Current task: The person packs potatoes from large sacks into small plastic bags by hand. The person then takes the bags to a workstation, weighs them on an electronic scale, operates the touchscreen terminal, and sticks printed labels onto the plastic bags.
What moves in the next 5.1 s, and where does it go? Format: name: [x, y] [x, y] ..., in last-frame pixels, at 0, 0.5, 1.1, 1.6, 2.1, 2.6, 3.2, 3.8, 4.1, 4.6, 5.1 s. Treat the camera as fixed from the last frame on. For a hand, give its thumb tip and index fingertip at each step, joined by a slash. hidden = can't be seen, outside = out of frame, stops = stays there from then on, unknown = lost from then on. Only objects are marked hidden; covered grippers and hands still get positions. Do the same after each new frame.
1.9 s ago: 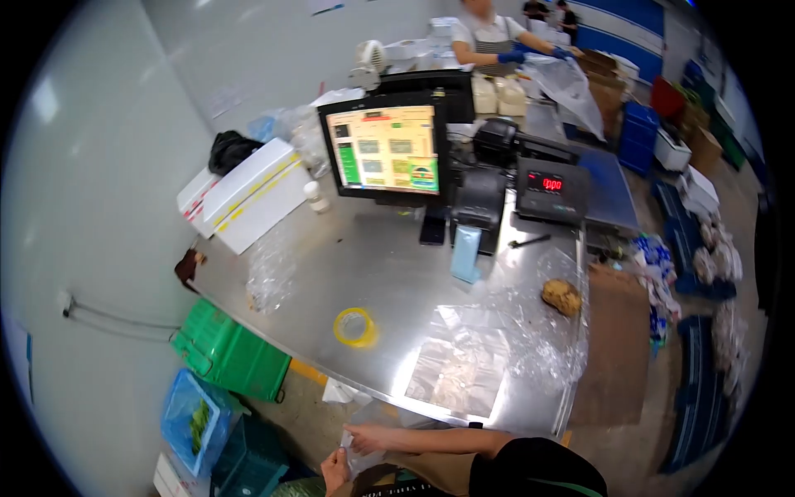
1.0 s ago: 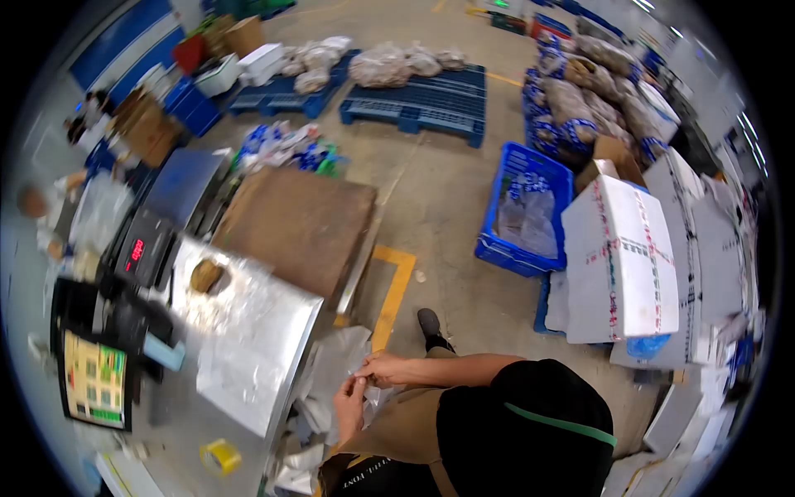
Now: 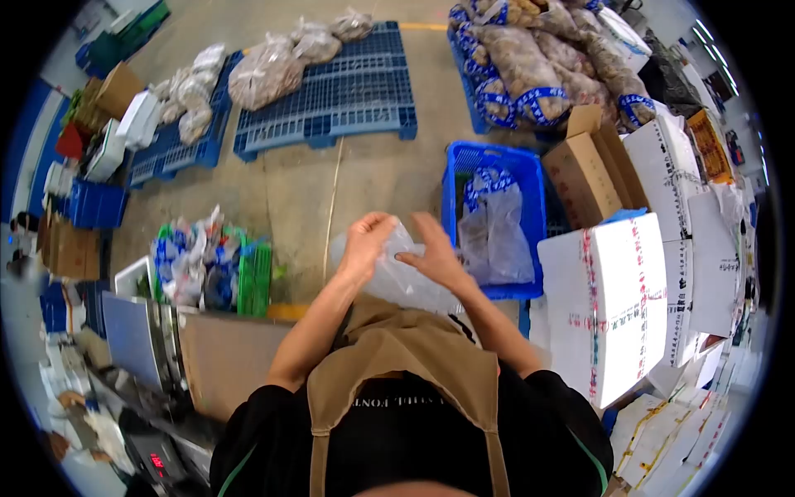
clear plastic bag: [400, 273] [436, 128] [380, 153] [372, 298] [409, 393] outside outside outside outside outside outside
left hand: [392, 218]/[392, 221] [382, 125]/[382, 119] [362, 190]/[354, 186] [384, 349]/[376, 344] [480, 408]/[476, 407] outside outside outside outside outside outside
right hand: [421, 234]/[423, 215] [499, 128]/[497, 124] [420, 118]/[412, 117] [387, 221]/[379, 227] [337, 372]/[337, 381] outside outside outside outside outside outside

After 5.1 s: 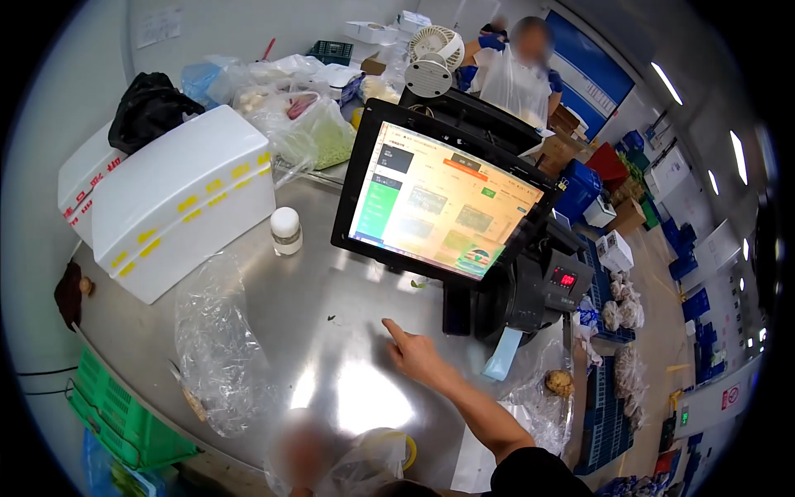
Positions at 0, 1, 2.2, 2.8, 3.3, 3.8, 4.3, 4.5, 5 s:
clear plastic bag: [352, 463] [347, 462] outside outside [334, 496] [458, 483] outside stops
translucent white plastic bag: hidden hidden hidden hidden hidden [430, 492] outside outside outside
right hand: [393, 348]/[387, 320] [374, 412]/[366, 388] outside [476, 481]/[471, 476] [472, 452]/[468, 451] [469, 452]/[467, 451] outside outside outside

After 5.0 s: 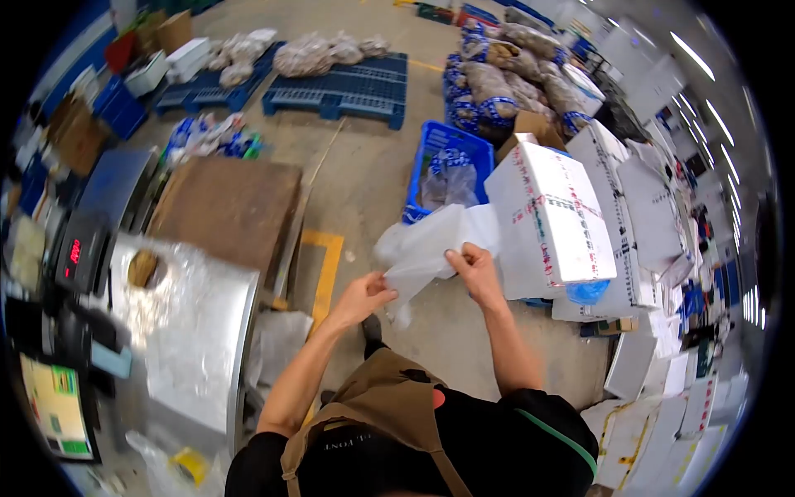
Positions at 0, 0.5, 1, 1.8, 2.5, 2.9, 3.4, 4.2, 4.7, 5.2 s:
translucent white plastic bag: [429, 248] [424, 174] [411, 89] [423, 38] [449, 30] [478, 36] [510, 39] [509, 51] [509, 57] [506, 47]
left hand: [393, 292]/[388, 280] [403, 177]/[403, 177] [410, 85]/[407, 89] [424, 37]/[424, 40] [440, 24]/[444, 26] [458, 18]/[457, 16] [501, 36]/[500, 38] [494, 44]/[493, 48] [493, 49]/[491, 55] [491, 41]/[493, 45]
right hand: [450, 254]/[467, 269] [421, 174]/[426, 166] [411, 84]/[412, 89] [432, 38]/[429, 40] [465, 38]/[464, 38] [522, 63]/[524, 66] [535, 46]/[534, 43] [503, 45]/[507, 41] [516, 31]/[512, 34] [504, 41]/[504, 42]

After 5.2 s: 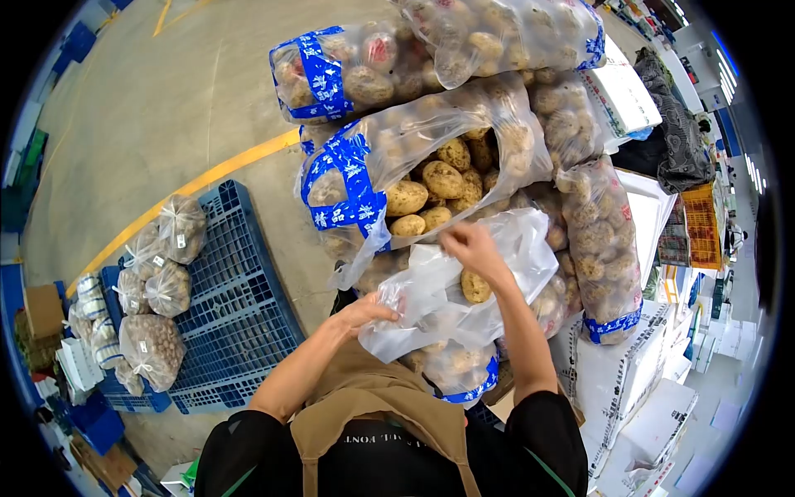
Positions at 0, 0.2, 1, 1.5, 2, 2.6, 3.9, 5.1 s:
translucent white plastic bag: [460, 288] [454, 289] [459, 278] [459, 275] [459, 279] [456, 279] [446, 271] [460, 269]
large oval potato: [405, 198] [396, 198] [470, 281] [446, 290] [453, 289] [467, 277] hidden hidden
small yellow potato: [407, 226] [407, 226] [407, 226] [400, 225] [404, 225] [441, 292] [432, 273] hidden
yellow potato: [435, 219] [435, 219] [435, 219] [435, 219] [435, 219] [435, 219] [457, 311] hidden
dirt-speckled potato: [443, 179] [443, 179] [443, 179] [443, 179] [443, 179] [443, 179] [454, 159] hidden
left hand: [395, 318]/[408, 300] [396, 341]/[408, 313] [393, 288]/[404, 281] [397, 304]/[408, 295] [387, 312]/[395, 306] [401, 302]/[409, 299] [392, 306]/[398, 300] [397, 274]/[406, 262]
right hand: [445, 252]/[444, 231] [397, 212]/[402, 181] [485, 275]/[475, 249] [401, 240]/[401, 212] [393, 229]/[401, 214] [440, 238]/[450, 211] [420, 200]/[430, 183] [393, 183]/[409, 165]

